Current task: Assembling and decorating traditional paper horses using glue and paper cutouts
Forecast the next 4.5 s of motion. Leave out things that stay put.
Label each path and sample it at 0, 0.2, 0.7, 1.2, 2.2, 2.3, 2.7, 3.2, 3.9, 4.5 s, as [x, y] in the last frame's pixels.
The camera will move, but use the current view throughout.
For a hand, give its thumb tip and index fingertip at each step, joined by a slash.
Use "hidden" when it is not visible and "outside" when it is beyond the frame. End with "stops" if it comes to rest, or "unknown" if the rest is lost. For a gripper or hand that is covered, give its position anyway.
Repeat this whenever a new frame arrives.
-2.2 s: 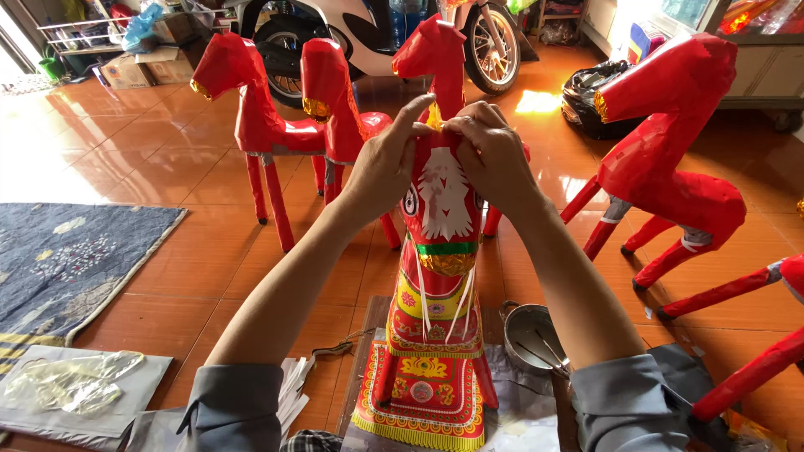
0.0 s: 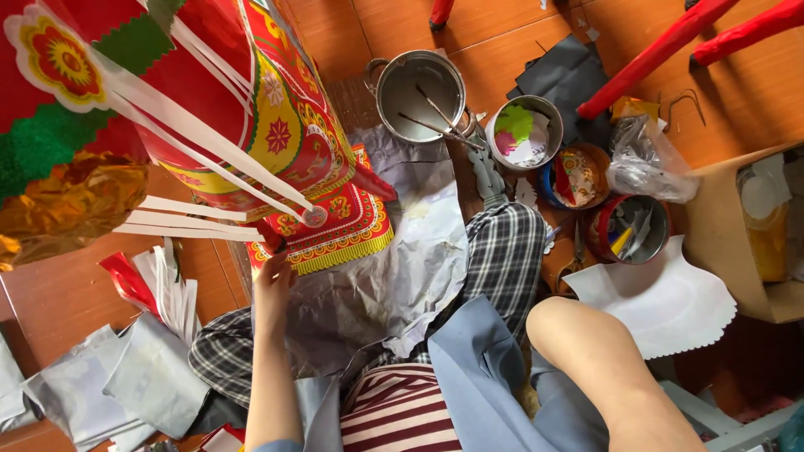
red paper horse ear: hidden hidden [560, 171] [562, 183] [391, 239] [396, 236] [383, 253] [365, 263] [333, 262] [355, 287]
red paper horse ear: hidden hidden hidden hidden hidden [405, 233] [591, 170] [568, 180] stops
left hand: [288, 263]/[286, 254] [290, 270]/[289, 262] [305, 274]/[309, 268] [342, 267]/[346, 261] [401, 263]/[389, 243] [402, 263]/[391, 243] [373, 259]/[380, 252] [356, 272]/[358, 258] [330, 272]/[334, 265] [365, 288]/[370, 291]
right hand: [754, 390]/[720, 388] [686, 273]/[659, 282] [565, 194]/[560, 185] [559, 204]/[559, 195] [396, 267]/[393, 261] [404, 263]/[403, 258] [575, 191]/[579, 190] [434, 154]/[425, 145] [405, 162]/[400, 142] [364, 289]/[364, 290]

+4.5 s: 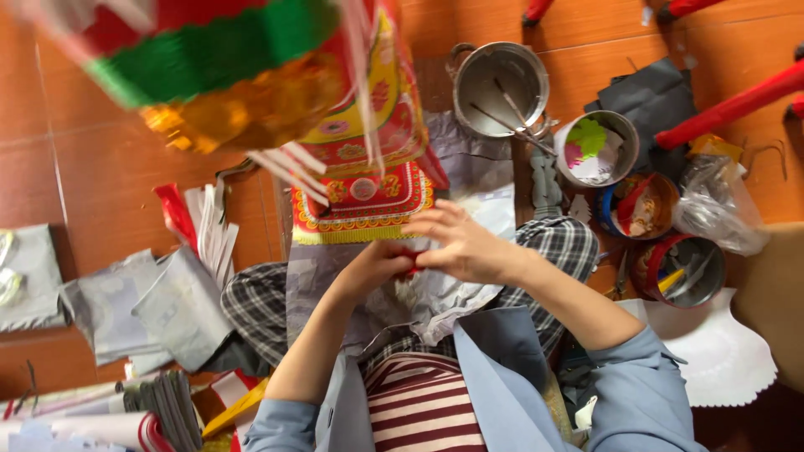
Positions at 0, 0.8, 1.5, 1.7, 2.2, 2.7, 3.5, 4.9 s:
red paper horse ear: [408, 261] [404, 253] [390, 249] [428, 231] [401, 238] [392, 263] [381, 261] [398, 234]
left hand: [414, 264]/[418, 269] [398, 261]/[402, 259] [386, 261]/[392, 254] [417, 241]/[427, 231] [401, 246]/[417, 234] [373, 269]/[393, 248] [380, 264]/[398, 247] [396, 244]/[392, 233]
right hand: [421, 264]/[421, 265] [584, 101]/[582, 103] [583, 93]/[578, 94] [552, 138]/[554, 129] [440, 229]/[445, 214] [403, 243]/[405, 233] [418, 236]/[418, 229] [398, 234]/[402, 234]

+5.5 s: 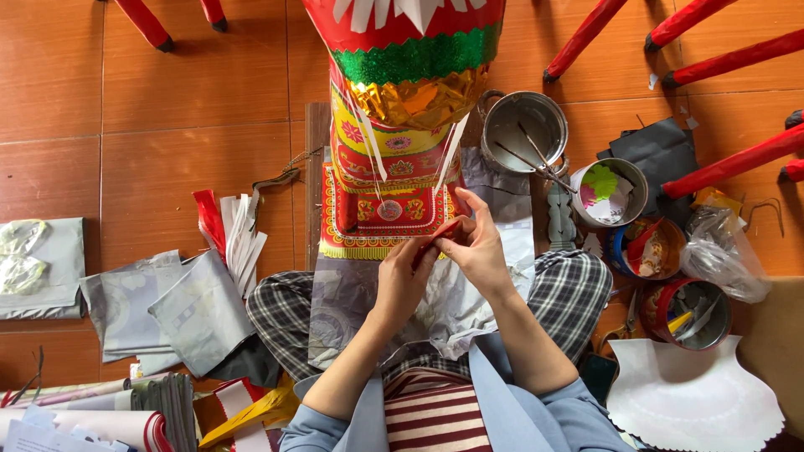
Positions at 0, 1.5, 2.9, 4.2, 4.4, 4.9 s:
red paper horse ear: [440, 235] [438, 246] [436, 246] [398, 241] [411, 241] [414, 245]
red paper horse ear: hidden hidden hidden [462, 228] [436, 243] hidden
left hand: [435, 250]/[433, 243] [433, 256]/[437, 250] [431, 254]/[435, 247] [392, 248]/[396, 241] [407, 244]/[409, 238] [410, 250]/[415, 242]
right hand: [431, 241]/[459, 186] [448, 234]/[461, 191] [440, 239]/[464, 190] [442, 251]/[436, 252] [428, 260]/[423, 255] [482, 168]/[486, 154]

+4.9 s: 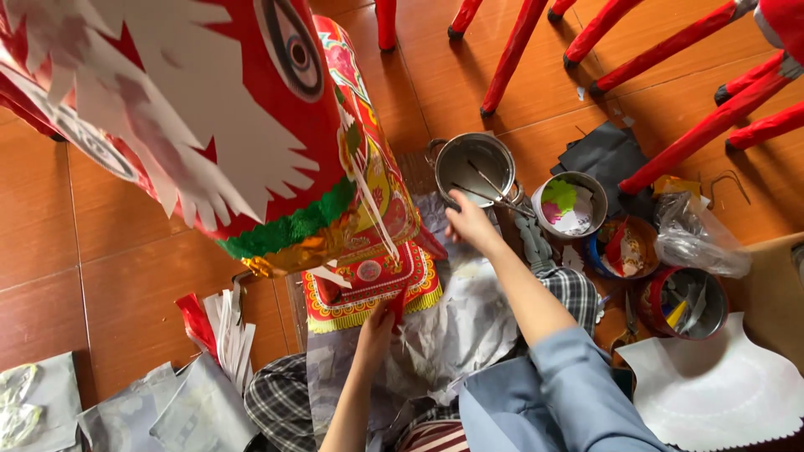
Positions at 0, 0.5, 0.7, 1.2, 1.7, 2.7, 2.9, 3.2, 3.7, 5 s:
red paper horse ear: [398, 306] [397, 316] [400, 318] [403, 319] [414, 366] [397, 325] [407, 316] [431, 313] [438, 343] [450, 308]
left hand: [395, 314]/[399, 303] [390, 329]/[396, 332] [393, 330]/[396, 339] [393, 327]/[398, 326] [418, 364]/[423, 370] [387, 343]/[395, 337] [399, 334]/[402, 333] [424, 314]/[424, 321] [431, 345]/[431, 343] [440, 320]/[452, 311]
right hand: [444, 218]/[446, 202] [443, 215]/[443, 186] [466, 228]/[457, 205] [429, 312]/[410, 297] [426, 366]/[428, 366] [428, 196]/[441, 168] [444, 213]/[444, 187] [451, 314]/[432, 305] [471, 337]/[472, 339] [492, 268]/[497, 252]

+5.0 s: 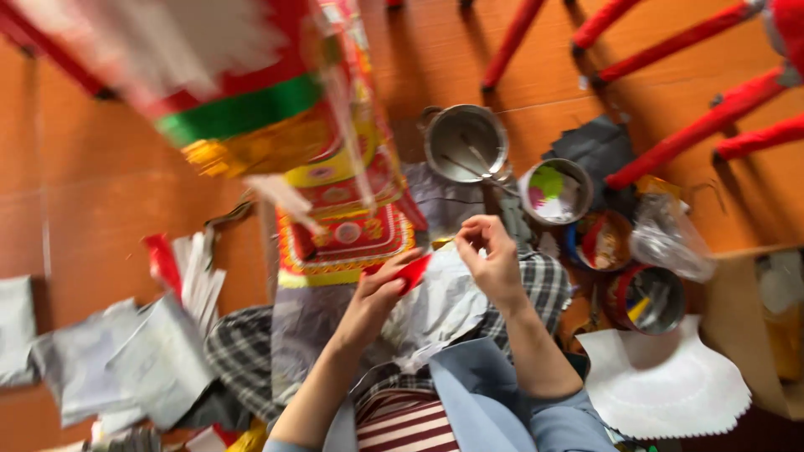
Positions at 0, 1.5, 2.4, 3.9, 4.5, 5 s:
red paper horse ear: [412, 271] [367, 262] [375, 268] [364, 261] [353, 251] [339, 268]
red paper horse ear: hidden hidden hidden hidden [370, 263] [357, 273]
thin dark glue brush: [480, 175] [480, 175] [480, 175] [480, 175] [462, 173] [450, 175]
left hand: [401, 281]/[414, 275] [365, 276]/[363, 269] [371, 278]/[370, 277] [364, 290]/[374, 279] [371, 282]/[367, 275] [363, 295]/[365, 288]
right hand: [459, 240]/[466, 224] [365, 269]/[367, 268] [365, 269]/[388, 203] [441, 214]/[432, 204] [481, 196]/[477, 187] [464, 200]/[465, 190]

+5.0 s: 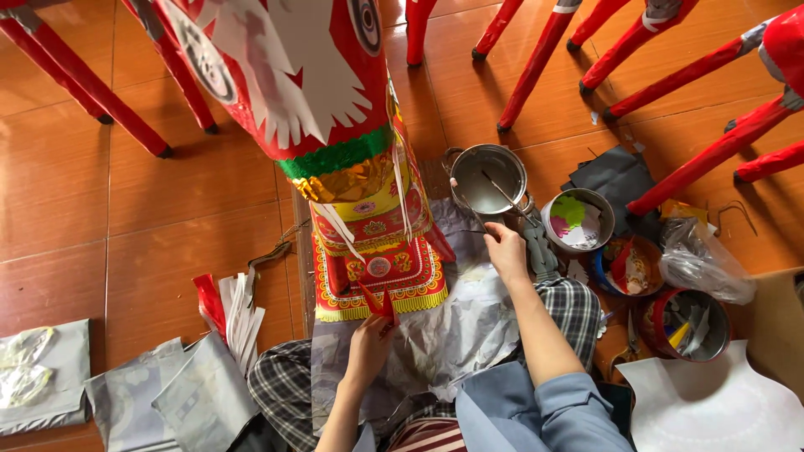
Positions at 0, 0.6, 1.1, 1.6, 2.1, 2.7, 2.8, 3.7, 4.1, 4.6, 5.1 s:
red paper horse ear: [372, 303] [376, 293] [369, 277] [353, 283] [340, 284] [343, 281] [343, 279] [385, 277] [387, 271] outside outside
red paper horse ear: [388, 308] [385, 299] [378, 281] [362, 288] [355, 284] [357, 281] [359, 281] [411, 259] [434, 249] outside outside
thin dark glue brush: [472, 211] [497, 208] [443, 297] [426, 303] [420, 297] [419, 307] [421, 298] [483, 246] [507, 226] stops
left hand: [395, 329]/[396, 322] [390, 307]/[394, 303] [380, 290]/[385, 286] [366, 296]/[373, 292] [356, 304]/[363, 310] [358, 307]/[363, 314] [360, 307]/[363, 313] [401, 301]/[397, 310] [400, 299]/[408, 287] [86, 121]/outside outside
right hand: [488, 234]/[487, 224] [513, 233]/[504, 223] [482, 309]/[467, 303] [460, 310]/[450, 303] [466, 295]/[458, 294] [464, 309]/[455, 308] [468, 308]/[458, 308] [432, 261]/[418, 252] [429, 282]/[433, 274] outside outside

